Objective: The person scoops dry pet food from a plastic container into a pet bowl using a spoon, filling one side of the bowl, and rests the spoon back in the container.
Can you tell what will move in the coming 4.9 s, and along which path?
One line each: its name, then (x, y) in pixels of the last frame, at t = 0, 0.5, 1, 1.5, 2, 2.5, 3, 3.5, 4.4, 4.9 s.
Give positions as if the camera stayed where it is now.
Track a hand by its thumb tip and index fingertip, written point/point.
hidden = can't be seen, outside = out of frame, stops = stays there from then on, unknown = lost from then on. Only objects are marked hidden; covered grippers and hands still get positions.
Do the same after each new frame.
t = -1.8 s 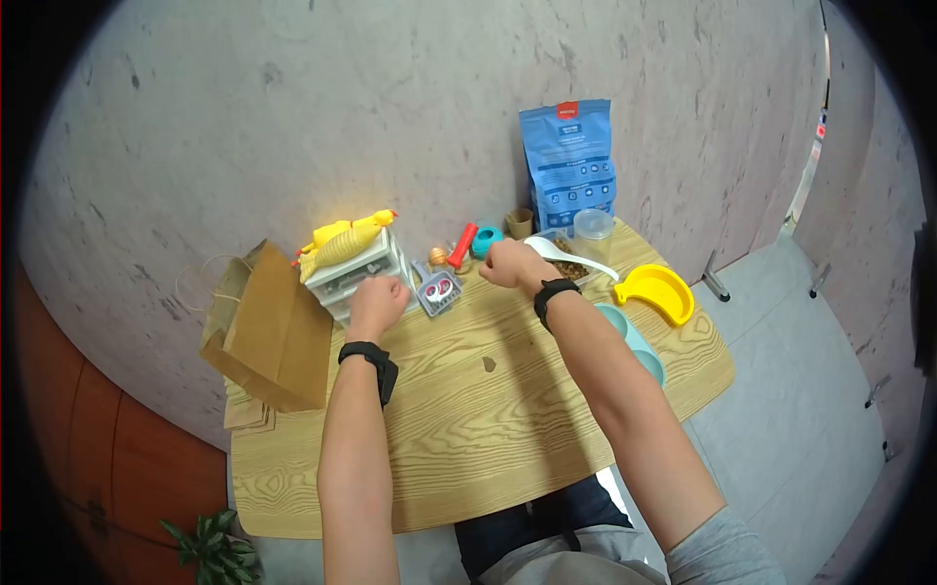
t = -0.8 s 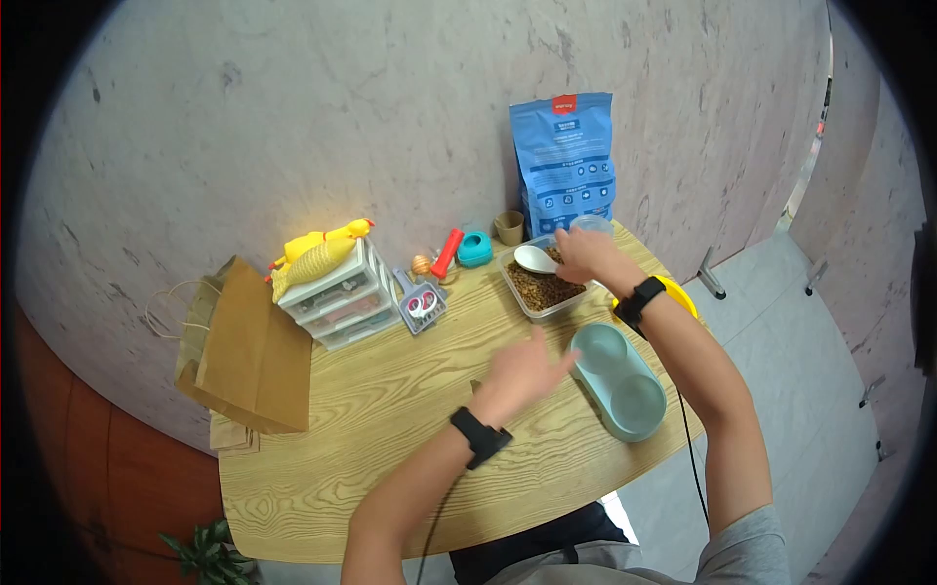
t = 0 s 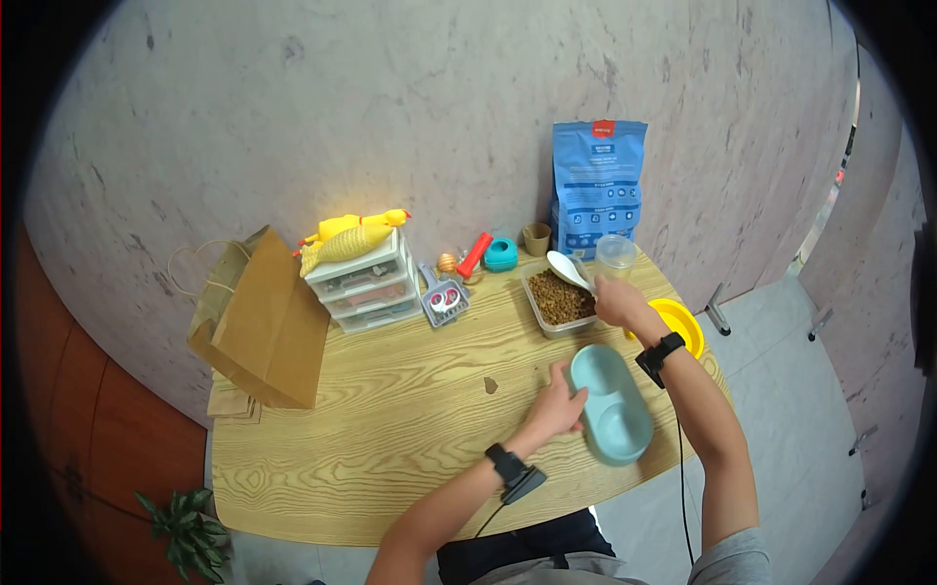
white plastic spoon: (575, 276) (477, 334) (408, 320) (370, 256) (372, 303) (391, 316) (427, 320) (395, 319) (405, 341) (438, 381)
clear plastic container of kibble: (561, 300) (478, 353) (444, 357) stops
light blue double pet bowl: (609, 404) (489, 466) (479, 459) stops
left hand: (586, 389)/(561, 367) (461, 449)/(451, 425) (427, 415)/(411, 399) (414, 352)/(413, 349) (415, 367)/(411, 341) (422, 366)/(416, 343) (419, 363)/(423, 355) (416, 354)/(421, 368) stops
right hand: (602, 298)/(602, 288) (519, 362)/(529, 349) (494, 335)/(499, 325) (492, 314)/(490, 302) (496, 333)/(494, 328) (506, 336)/(501, 337) (493, 332)/(502, 334) (501, 330)/(506, 328) (501, 340)/(514, 344) (510, 380)/(516, 370)

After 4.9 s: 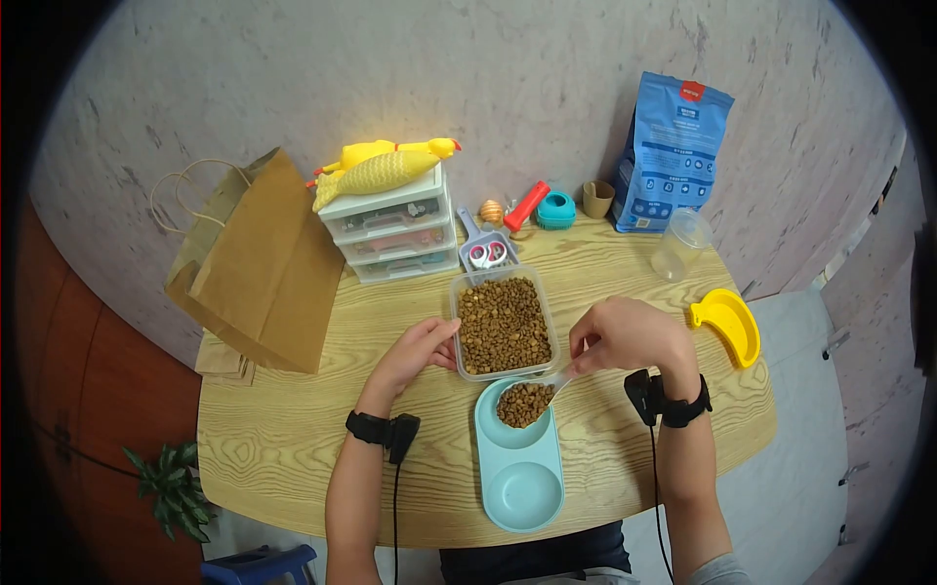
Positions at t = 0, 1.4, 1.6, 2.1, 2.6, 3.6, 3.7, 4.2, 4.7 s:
white plastic spoon: (545, 392) (536, 388) (533, 385) (533, 385) (540, 320) (530, 307) stops
left hand: (454, 319)/(457, 337) (453, 319)/(457, 337) (454, 318)/(456, 337) (449, 324)/(450, 344) (444, 354)/(432, 362) (446, 352)/(432, 361) (447, 347)/(433, 361) (462, 349)/(435, 362) (461, 348)/(435, 363)
right hand: (577, 367)/(583, 354) (586, 377)/(576, 370) (591, 379)/(578, 376) (601, 388)/(578, 387) (604, 334)/(588, 324) (579, 319)/(563, 315) (575, 323)/(561, 318) (570, 305)/(562, 308) (573, 296)/(576, 310)

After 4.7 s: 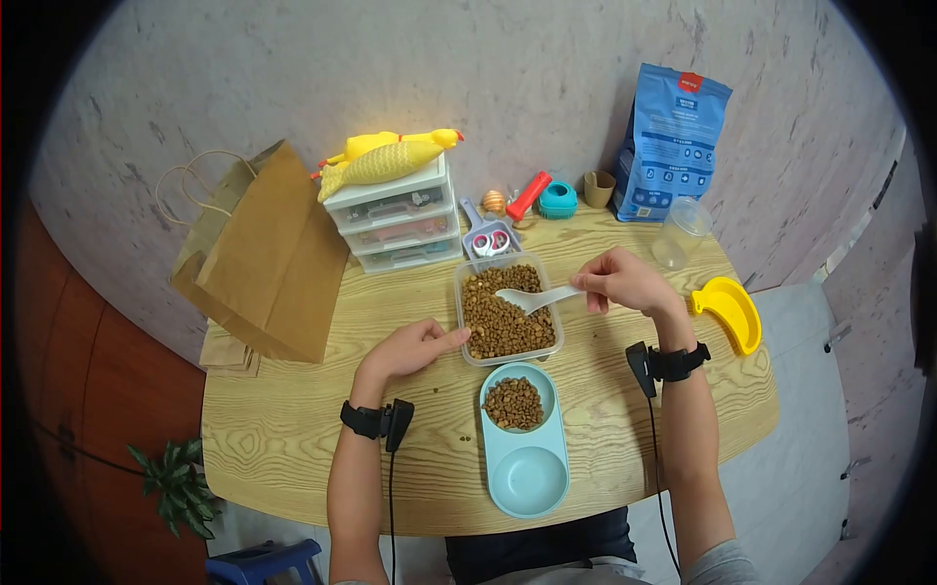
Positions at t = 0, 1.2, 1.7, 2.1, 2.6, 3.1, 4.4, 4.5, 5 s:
white plastic spoon: (536, 300) (539, 295) (555, 355) (553, 360) (546, 365) (546, 363) (534, 268) (529, 273) (534, 299)
right hand: (576, 281)/(579, 295) (588, 263)/(598, 281) (593, 299)/(608, 307) (584, 337)/(582, 318) (581, 371)/(573, 360) (615, 341)/(595, 344) (596, 279)/(576, 271) (593, 282)/(571, 275) (588, 295)/(581, 295)

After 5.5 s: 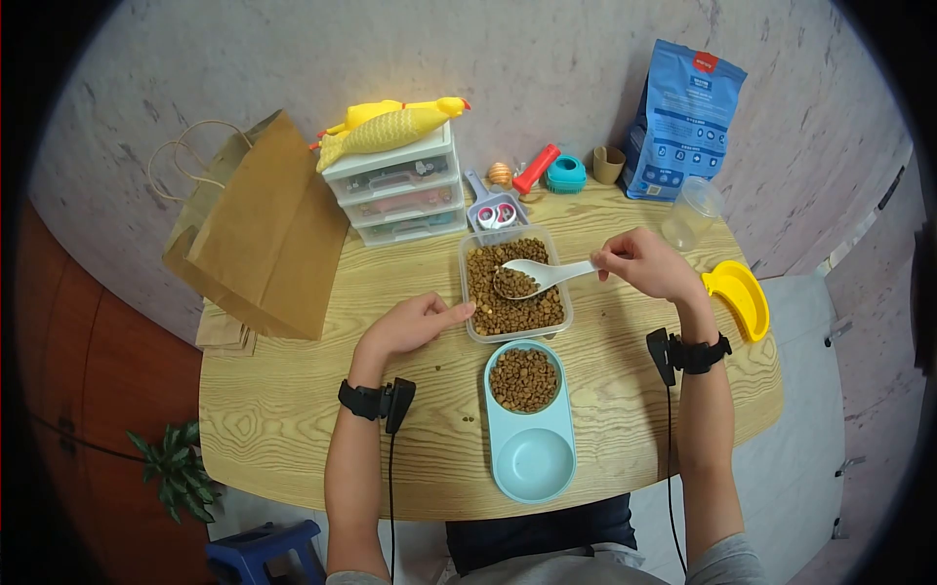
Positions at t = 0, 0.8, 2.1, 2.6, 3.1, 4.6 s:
white plastic spoon: (546, 273) (557, 352) (557, 358) (557, 363) (563, 372) (569, 350)
right hand: (596, 257)/(610, 278) (613, 338)/(622, 327) (621, 365)/(629, 366) (621, 369)/(640, 369) (612, 366)/(635, 363) (621, 333)/(640, 335)

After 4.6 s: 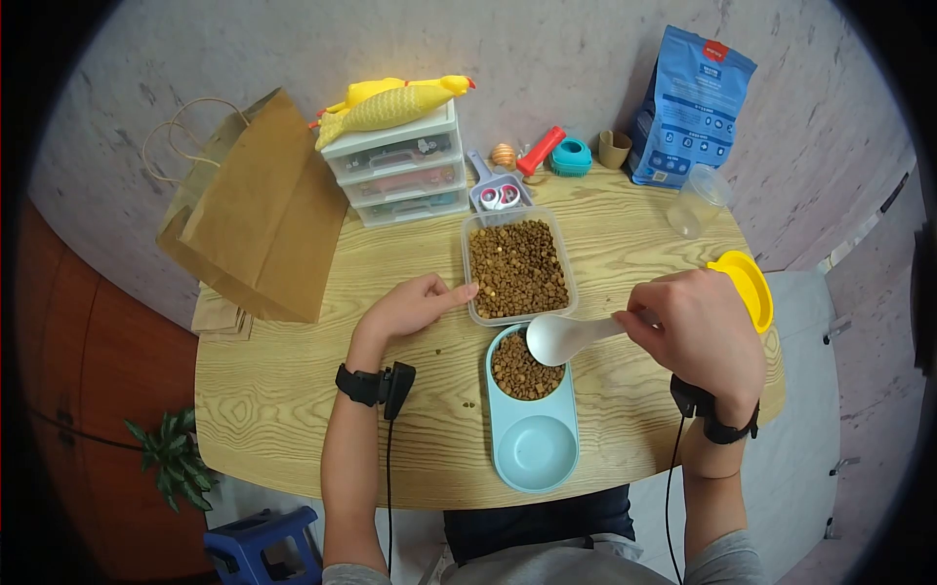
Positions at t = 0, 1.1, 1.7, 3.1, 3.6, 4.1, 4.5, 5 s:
white plastic spoon: (575, 335) (563, 322) (563, 353) (571, 334) (557, 332) (540, 254) stops
left hand: (473, 290)/(443, 307) (474, 286)/(442, 306) (474, 286)/(442, 307) (474, 285)/(442, 306) (480, 280)/(442, 306) (479, 280)/(443, 307) (481, 280)/(443, 307) (492, 280)/(448, 308)
right hand: (630, 319)/(649, 322) (630, 312)/(651, 315) (619, 327)/(636, 321) (627, 305)/(645, 309) (609, 299)/(627, 309) (591, 250)/(610, 257) (594, 280)/(609, 276) (565, 291)/(574, 268)

